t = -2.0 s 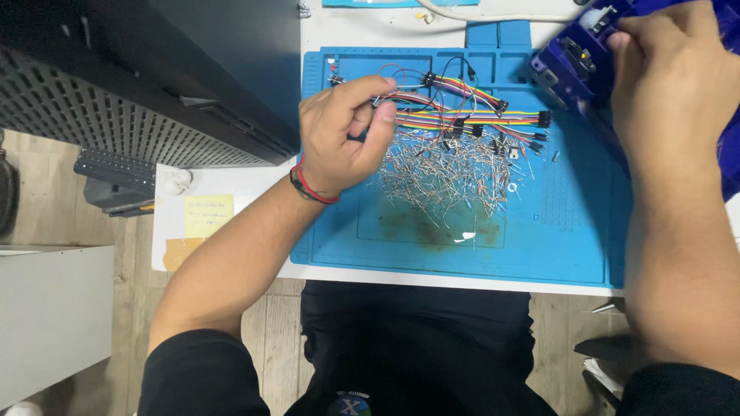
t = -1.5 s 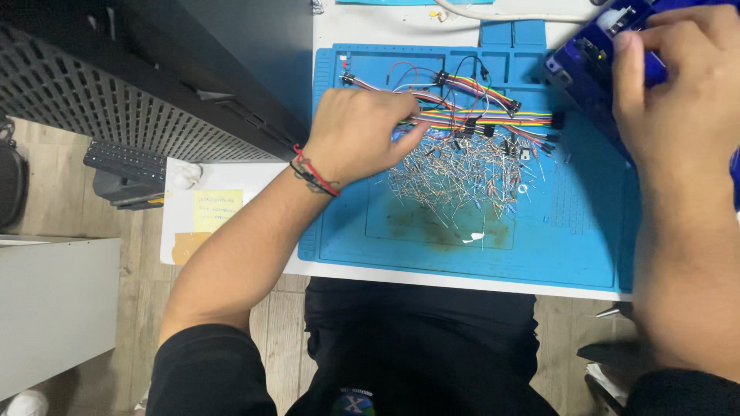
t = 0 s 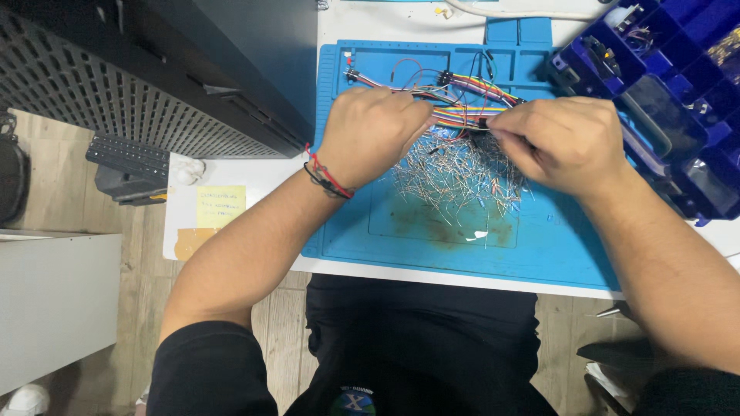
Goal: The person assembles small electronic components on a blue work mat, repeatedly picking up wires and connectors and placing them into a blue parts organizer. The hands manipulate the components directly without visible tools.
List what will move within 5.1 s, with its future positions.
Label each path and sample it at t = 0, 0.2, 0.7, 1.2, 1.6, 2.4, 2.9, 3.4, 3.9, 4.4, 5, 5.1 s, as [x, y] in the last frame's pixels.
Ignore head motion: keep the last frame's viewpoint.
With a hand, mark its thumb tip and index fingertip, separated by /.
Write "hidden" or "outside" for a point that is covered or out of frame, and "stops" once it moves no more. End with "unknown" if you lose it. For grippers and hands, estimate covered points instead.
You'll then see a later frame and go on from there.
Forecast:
thin silver wire lead: [480, 129] [483, 130] [506, 114] [495, 129] [479, 145] [485, 144] [477, 143] [474, 133] [476, 140] stops
left hand: [432, 113]/[406, 126] [434, 117]/[411, 123] [457, 138]/[475, 122] [476, 172]/[486, 163] [470, 160]/[486, 136] [471, 160]/[480, 155] [468, 153]/[473, 136] [460, 137]/[464, 137] [467, 145]/[471, 145] stops
right hand: [495, 123]/[496, 127] [502, 119]/[500, 123] [544, 92]/[543, 88] [526, 93]/[520, 95] [485, 141]/[485, 134] [497, 132]/[496, 131] [485, 139]/[488, 134] [484, 137]/[494, 135] [486, 136]/[490, 128] [486, 139]/[490, 129] [462, 156]/[486, 132] [465, 149]/[486, 135]

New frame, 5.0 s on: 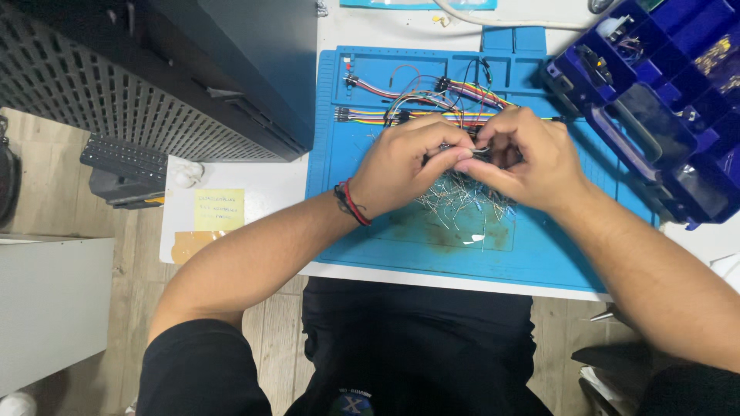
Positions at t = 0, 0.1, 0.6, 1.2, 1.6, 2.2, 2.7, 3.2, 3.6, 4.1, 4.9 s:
left hand: [464, 148]/[469, 150] [462, 145]/[468, 147] [456, 140]/[463, 141] [464, 146]/[472, 147] [461, 144]/[467, 144] [454, 145]/[460, 136] [459, 148]/[460, 137] [464, 141]/[470, 136] [464, 142]/[471, 139] [461, 136]/[466, 135] [441, 115]/[446, 115]
right hand: [461, 161]/[485, 137] [464, 154]/[485, 140] [478, 137]/[488, 133] [466, 162]/[477, 144] [468, 150]/[477, 142] [474, 143]/[475, 140] [468, 162]/[478, 140] [536, 83]/[534, 89] [663, 38]/[662, 35] [643, 67]/[633, 46] [616, 71]/[627, 57]

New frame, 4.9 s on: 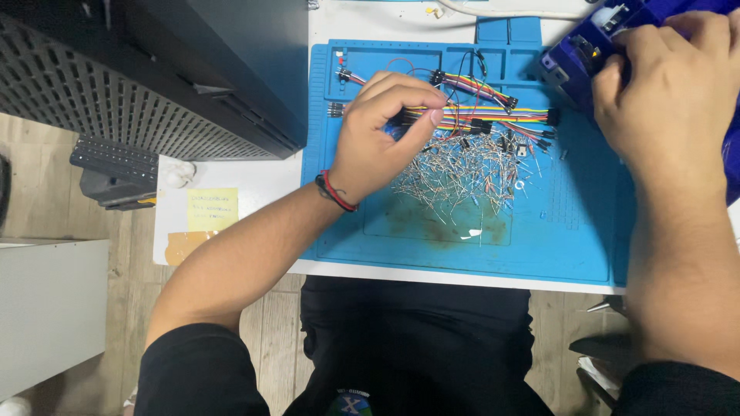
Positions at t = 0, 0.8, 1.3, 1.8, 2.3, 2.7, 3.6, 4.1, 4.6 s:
small black component with leads: hidden [470, 152] [453, 156] [461, 151] [462, 147] [467, 148] [478, 147] [473, 141] hidden
left hand: [437, 110]/[441, 110] [423, 164]/[462, 158] [449, 158]/[437, 155] [452, 148]/[446, 155] [454, 149]/[452, 145] [454, 147]/[449, 146] [479, 150]/[471, 147] [470, 149]/[468, 146] [458, 150]/[439, 141]
right hand: [612, 62]/[623, 48] [479, 154]/[483, 144] [461, 190]/[464, 154] [465, 155]/[471, 149] [468, 144]/[473, 144] [471, 146]/[481, 146] [482, 146]/[488, 147] [479, 144]/[490, 146] [660, 63]/[678, 85]

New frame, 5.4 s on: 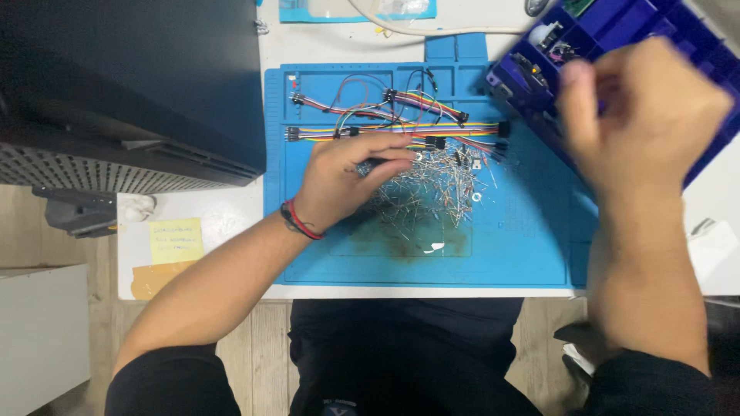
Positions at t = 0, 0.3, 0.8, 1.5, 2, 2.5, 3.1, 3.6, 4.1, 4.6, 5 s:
left hand: [410, 170]/[409, 145] [415, 175]/[418, 153] [416, 180]/[422, 165] [415, 185]/[423, 178] [412, 180]/[421, 175] [413, 177]/[420, 171] [405, 163]/[413, 158] [412, 171]/[422, 166] [413, 176]/[423, 172] [416, 179]/[426, 173] [413, 175]/[417, 170]
right hand: [576, 67]/[595, 80] [424, 169]/[425, 164] [431, 172]/[433, 171] [425, 180]/[433, 178] [427, 172]/[428, 174] [428, 167]/[427, 172] [443, 149]/[446, 150] [426, 166]/[429, 167] [427, 174]/[431, 174] [434, 171]/[440, 173] [416, 180]/[428, 164]

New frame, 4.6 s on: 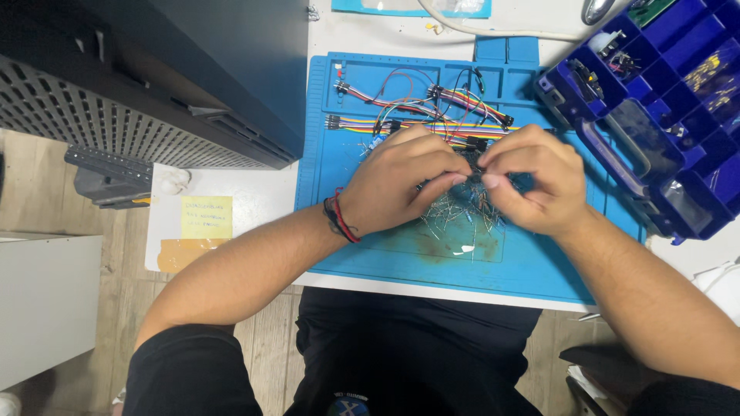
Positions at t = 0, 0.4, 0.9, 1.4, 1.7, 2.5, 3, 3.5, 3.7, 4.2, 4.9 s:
right hand: [479, 169]/[484, 171] [460, 177]/[473, 162] [470, 173]/[473, 173] [469, 173]/[476, 173] [468, 177]/[479, 181] [470, 172]/[476, 173] [473, 168]/[476, 170] [474, 168]/[479, 168] [471, 167]/[477, 172] [468, 174]/[471, 175] [469, 169]/[469, 171]

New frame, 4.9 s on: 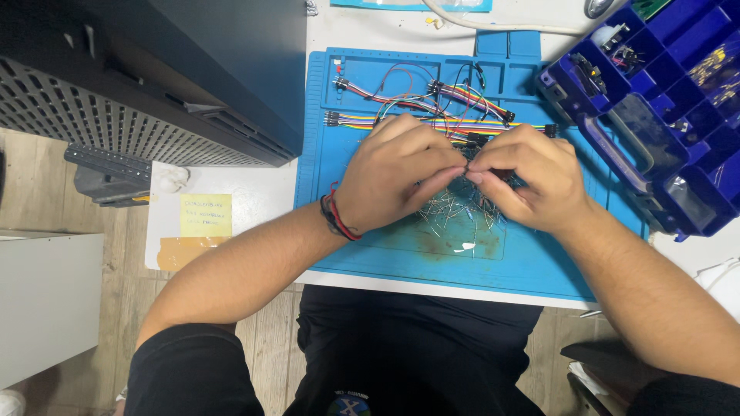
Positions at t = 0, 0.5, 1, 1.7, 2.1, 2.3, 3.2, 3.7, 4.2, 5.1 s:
tiny component with thin leads: [466, 169] [464, 166] [463, 157] [463, 159] [463, 157] [463, 157] [462, 161] [453, 138] stops
left hand: [458, 169]/[462, 164] [451, 162]/[465, 158] [457, 158]/[465, 155] [458, 164]/[464, 156] [458, 162]/[466, 154] [459, 163]/[467, 152] [459, 164]/[467, 156] [447, 142]/[456, 133] [447, 142]/[452, 145] [449, 146]/[453, 148]
right hand: [471, 167]/[471, 168] [471, 161]/[471, 162] [474, 163]/[480, 142] [456, 177]/[466, 128] [456, 178]/[463, 127] [458, 177]/[464, 123] [450, 180]/[462, 121] [504, 127]/[548, 69] [729, 73]/[735, 68] outside

